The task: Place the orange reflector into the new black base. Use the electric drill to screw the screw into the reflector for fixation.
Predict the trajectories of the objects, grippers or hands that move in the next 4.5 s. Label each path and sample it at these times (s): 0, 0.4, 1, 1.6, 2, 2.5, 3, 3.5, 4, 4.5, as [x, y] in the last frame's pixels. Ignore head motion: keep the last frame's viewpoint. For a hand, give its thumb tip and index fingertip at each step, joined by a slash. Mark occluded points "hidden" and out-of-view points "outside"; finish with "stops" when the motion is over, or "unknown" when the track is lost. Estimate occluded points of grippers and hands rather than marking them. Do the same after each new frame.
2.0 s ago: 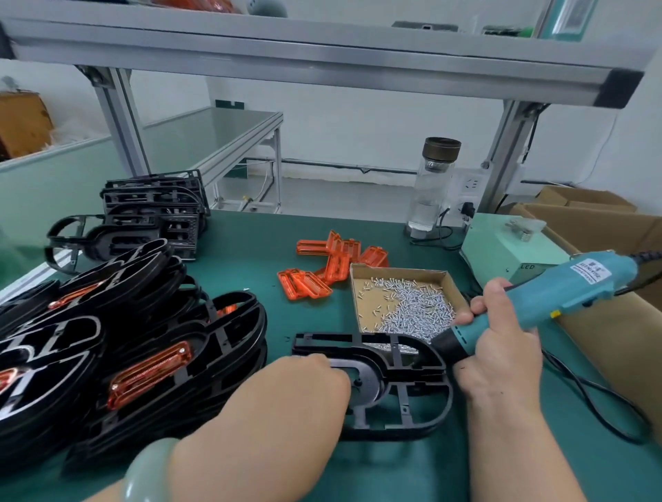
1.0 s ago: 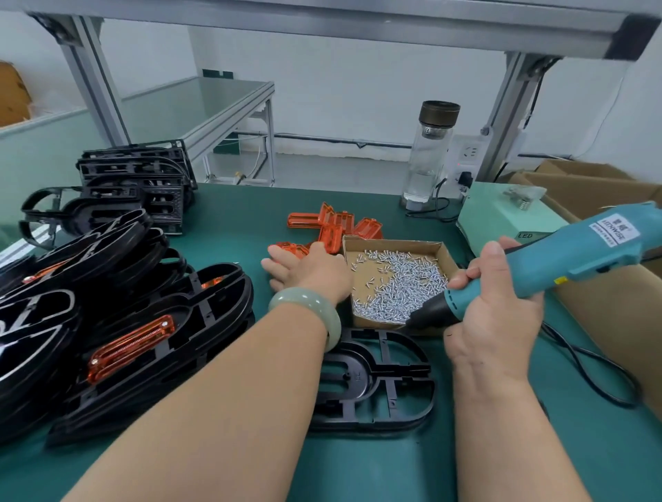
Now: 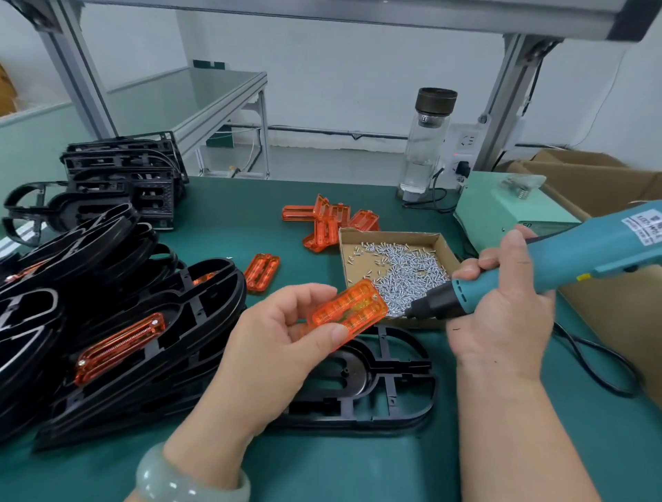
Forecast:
orange reflector: [349, 311] [357, 321] [363, 318] [313, 307] [339, 337] [330, 371] [331, 373] [344, 373] [335, 373] [335, 373]
left hand: [344, 335]/[340, 295] [346, 333]/[350, 299] [350, 345]/[359, 299] [306, 296]/[325, 247] [329, 301]/[372, 287] [339, 331]/[354, 325] [327, 344]/[339, 353] [349, 335]/[358, 329] [364, 285]/[411, 268] [390, 277]/[395, 278]
right hand: [504, 231]/[512, 232] [498, 231]/[506, 234] [489, 233]/[498, 233] [486, 233]/[495, 231] stops

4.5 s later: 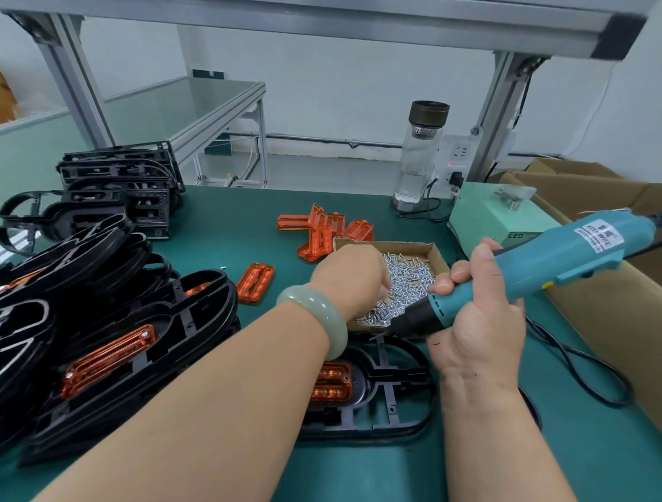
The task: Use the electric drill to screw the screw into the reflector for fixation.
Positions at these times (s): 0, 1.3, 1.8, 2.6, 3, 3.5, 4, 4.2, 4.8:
teal electric screwdriver: [525, 270] [523, 278] [495, 292] [491, 292] [492, 286] [508, 276] [498, 259] [492, 257] [479, 249]
small silver screw: hidden hidden [343, 329] [344, 333] [348, 334] [351, 342] [349, 366] [348, 370] [346, 377]
left hand: [383, 287]/[388, 288] [323, 319]/[341, 308] [335, 330]/[349, 327] [341, 335]/[351, 330] [340, 335]/[350, 347] [328, 354]/[337, 355] [337, 365]/[346, 361] stops
right hand: [473, 245]/[481, 244] [485, 243]/[488, 249] [492, 252]/[480, 252] [484, 254]/[470, 250] [482, 252]/[471, 246] [483, 248]/[479, 241] [441, 250]/[442, 241] [430, 252]/[431, 243] [412, 254]/[415, 244]

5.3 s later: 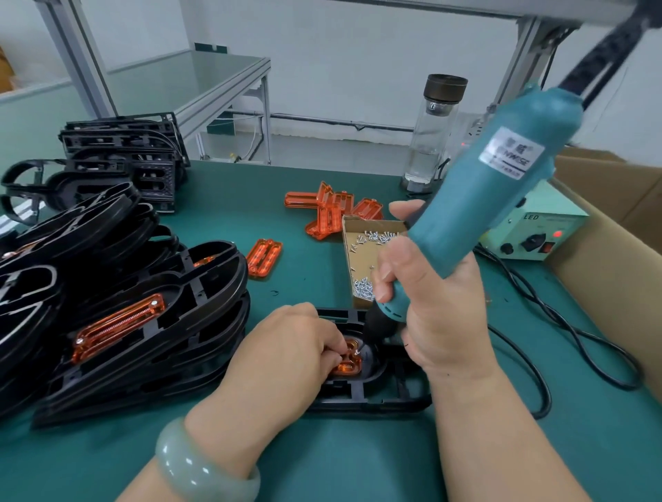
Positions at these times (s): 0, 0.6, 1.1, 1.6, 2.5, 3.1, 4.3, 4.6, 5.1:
teal electric screwdriver: [474, 202] [460, 195] [464, 199] [477, 206] [529, 221] [525, 227] [525, 246] [514, 266] [497, 277]
left hand: [346, 340]/[354, 335] [346, 340]/[354, 337] [345, 339]/[351, 335] [344, 337]/[351, 332] [355, 292]/[366, 289] [390, 280]/[383, 280] [335, 287]/[352, 280] [340, 300]/[337, 286] [342, 303]/[355, 305]
right hand: [376, 238]/[388, 213] [367, 242]/[379, 224] [376, 243]/[379, 209] [374, 246]/[390, 219] [455, 221]/[457, 207] [456, 225]/[458, 211] [477, 225]/[474, 215] [495, 225]/[490, 229] [495, 233]/[487, 238]

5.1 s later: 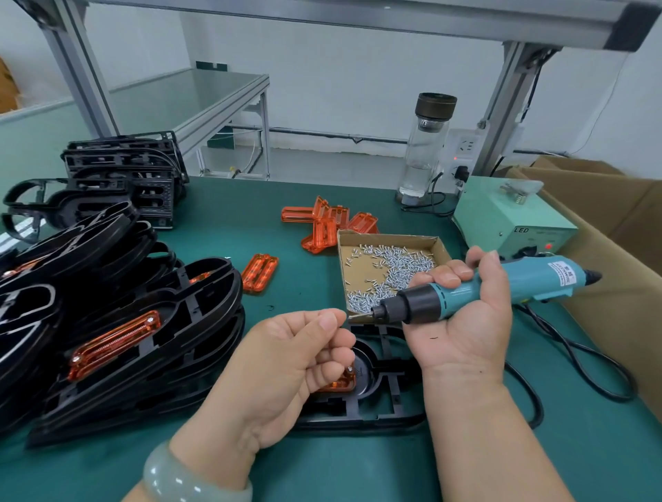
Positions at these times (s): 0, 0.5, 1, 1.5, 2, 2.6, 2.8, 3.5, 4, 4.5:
teal electric screwdriver: [486, 291] [483, 287] [491, 282] [490, 287] [512, 272] [479, 261] [471, 256] [428, 220] [381, 209] [401, 220]
black plastic base: [353, 382] [353, 382] [353, 382] [353, 382] [372, 383] [380, 387] stops
small silver screw: [346, 318] [347, 322] [351, 322] [359, 318] [358, 333] [338, 365] [336, 368] [332, 373] stops
left hand: [335, 318]/[348, 320] [340, 319]/[348, 326] [342, 313]/[347, 335] [355, 320]/[357, 318] [315, 344]/[340, 291] [363, 427]/[343, 302] [362, 425]/[342, 305] [365, 428]/[360, 319] [364, 431]/[366, 340] [366, 427]/[364, 343]
right hand: [483, 248]/[476, 253] [474, 244]/[468, 251] [475, 243]/[472, 246] [477, 245]/[475, 254] [477, 238]/[482, 246] [420, 246]/[429, 240] [410, 252]/[417, 241] [345, 268]/[345, 238] [311, 280]/[312, 252] [325, 275]/[330, 250]

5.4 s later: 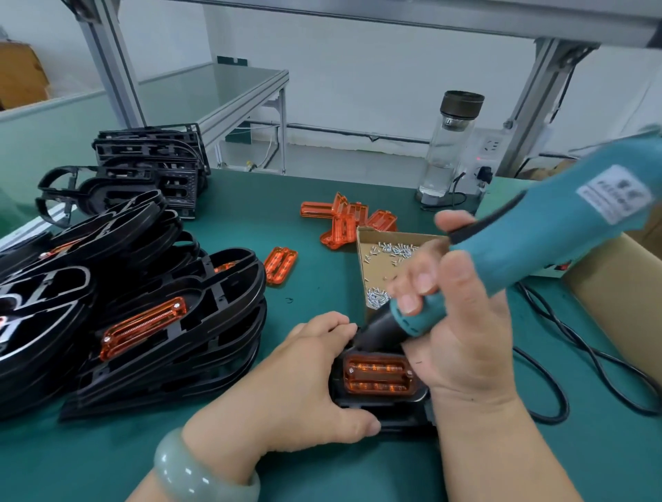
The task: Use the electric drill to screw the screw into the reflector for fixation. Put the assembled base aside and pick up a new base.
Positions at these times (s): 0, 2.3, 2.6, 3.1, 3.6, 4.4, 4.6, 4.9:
teal electric screwdriver: [512, 244] [524, 289] [522, 288] [508, 288] hidden hidden hidden [498, 282]
black plastic base: [395, 385] [218, 288] [209, 270] [170, 290] stops
orange reflector: [378, 376] [182, 294] [178, 277] [140, 300] stops
black plastic base: [148, 162] [148, 162] [148, 162] [148, 162] hidden hidden hidden [239, 203]
black plastic base: [112, 194] [112, 194] [112, 194] [112, 194] [112, 194] [229, 219] [244, 222] [263, 226]
left hand: [385, 423]/[372, 315] [191, 290]/[202, 238] [197, 309]/[210, 209] [155, 174]/[175, 160] unknown
right hand: [442, 251]/[424, 218] [529, 250]/[519, 267] [522, 245]/[516, 262] [511, 242]/[506, 259] unknown

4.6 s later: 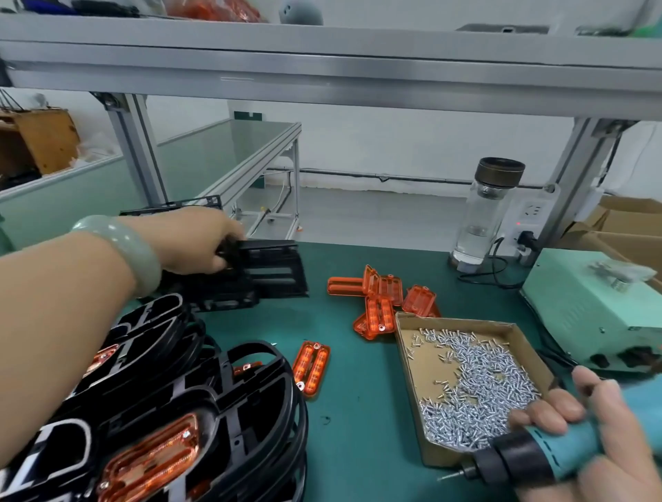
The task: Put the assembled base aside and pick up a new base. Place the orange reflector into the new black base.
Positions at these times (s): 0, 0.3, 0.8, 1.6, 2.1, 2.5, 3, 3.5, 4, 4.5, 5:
teal electric screwdriver: hidden [609, 431] [629, 419] outside outside outside outside outside outside outside outside
black plastic base: hidden [264, 290] [400, 271] [445, 445] outside outside outside outside stops
black plastic base: [267, 315] [288, 312] [308, 341] [329, 396] stops
orange reflector: [380, 315] [380, 315] [380, 315] [380, 315] [380, 315] [380, 315] [380, 315] [380, 315] [380, 303] [432, 391] outside

